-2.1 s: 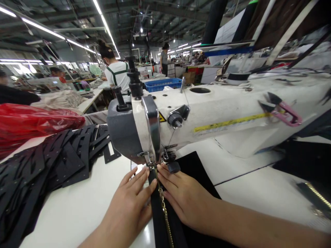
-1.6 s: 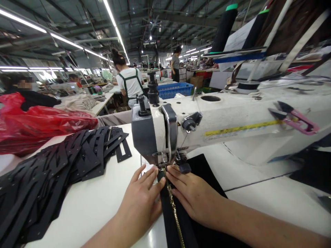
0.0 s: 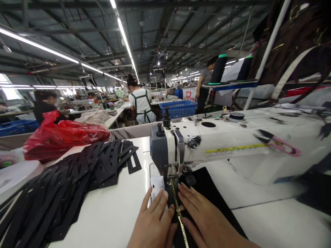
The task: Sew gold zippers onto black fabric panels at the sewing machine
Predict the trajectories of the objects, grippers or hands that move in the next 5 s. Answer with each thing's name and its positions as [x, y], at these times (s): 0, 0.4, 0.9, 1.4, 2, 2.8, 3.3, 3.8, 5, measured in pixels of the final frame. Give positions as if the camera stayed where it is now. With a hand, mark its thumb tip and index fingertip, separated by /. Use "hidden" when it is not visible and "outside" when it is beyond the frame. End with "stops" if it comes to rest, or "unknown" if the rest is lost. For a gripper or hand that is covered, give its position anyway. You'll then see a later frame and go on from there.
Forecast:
black fabric panel with gold zipper and trim: [199, 210] [196, 203] [195, 193] [194, 193] [190, 180] [195, 183] [195, 182] [193, 178] [192, 178]
left hand: [176, 220]/[177, 209] [171, 204]/[176, 197] [168, 191]/[172, 189] [168, 197]/[172, 196] [174, 204]/[171, 208] [170, 197]/[174, 198] [169, 206]/[174, 200] [171, 194]/[173, 193] [169, 188]/[171, 191]
right hand: [189, 217]/[178, 196] [183, 199]/[174, 183] [178, 185]/[174, 183] unknown

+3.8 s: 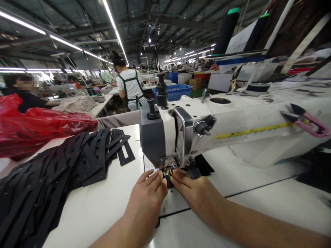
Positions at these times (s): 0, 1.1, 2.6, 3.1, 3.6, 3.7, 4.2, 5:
black fabric panel with gold zipper and trim: [191, 167] [189, 167] [205, 191] [212, 192] [214, 206] [212, 208] [207, 205] [207, 198]
left hand: [166, 188]/[169, 185] [164, 180]/[166, 183] [160, 227]/[170, 220] [232, 239]/[235, 220] [164, 195]/[168, 188] [161, 190]/[166, 183] [162, 189]/[169, 185] [163, 183]/[168, 181]

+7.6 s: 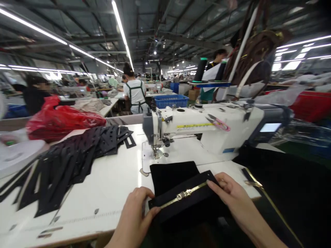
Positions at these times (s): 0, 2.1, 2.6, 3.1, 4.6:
black fabric panel with gold zipper: [282, 186] [282, 186] [292, 193] [172, 184] [181, 202]
right hand: [206, 179]/[210, 186] [213, 204]/[205, 195] [261, 176]/[261, 178] [173, 198]/[172, 196] [153, 173]/[158, 168]

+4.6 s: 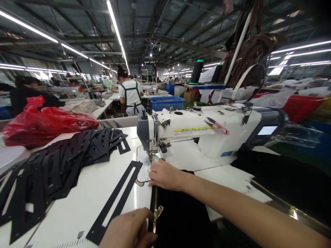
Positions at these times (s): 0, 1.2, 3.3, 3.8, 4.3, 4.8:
black fabric panel with gold zipper: [180, 210] [180, 183] [169, 187] [168, 185] [173, 189] [176, 170]
black slotted trim strip: [117, 200] [117, 200] hidden [143, 210] [135, 210] [148, 199]
right hand: [150, 183]/[155, 177] [190, 171]/[194, 163] [162, 183]/[154, 169] [163, 183]/[154, 169] [162, 186]/[154, 171] [162, 183]/[155, 166]

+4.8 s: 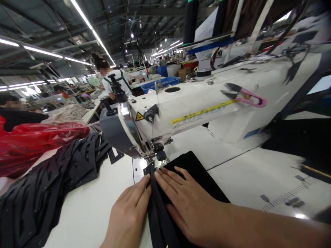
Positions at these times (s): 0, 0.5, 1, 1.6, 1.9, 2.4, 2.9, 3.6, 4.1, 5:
black fabric panel with gold zipper: [186, 200] [186, 189] [187, 192] [182, 196] [185, 192] [181, 178] [183, 176] [182, 177] [184, 185] [186, 187]
black slotted trim strip: [158, 210] [152, 193] [157, 199] [159, 208] [160, 205] [161, 190] [163, 188] [161, 188] [163, 197] [161, 194]
right hand: [168, 206]/[153, 178] [165, 205]/[152, 178] [166, 205]/[156, 175] [173, 206]/[150, 186] [174, 205]/[150, 185] [171, 189]/[150, 172] [173, 189]/[152, 173] [170, 189]/[149, 174] [170, 190]/[152, 172] [169, 235]/[160, 232]

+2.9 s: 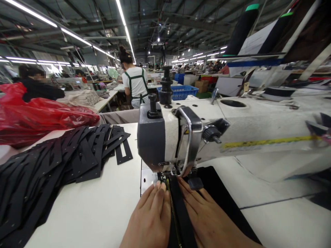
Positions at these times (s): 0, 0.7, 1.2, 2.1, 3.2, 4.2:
black fabric panel with gold zipper: [207, 208] [206, 209] [209, 222] [213, 228] [209, 200] [201, 182]
black slotted trim strip: [177, 215] [175, 214] [177, 228] [175, 225] [175, 200] [168, 182]
left hand: [164, 209]/[171, 194] [165, 208]/[172, 194] [164, 205]/[174, 194] [157, 213]/[171, 205] [169, 203]/[172, 196] [157, 196]/[168, 190]
right hand: [188, 219]/[167, 190] [185, 218]/[163, 192] [187, 221]/[167, 189] outside unknown

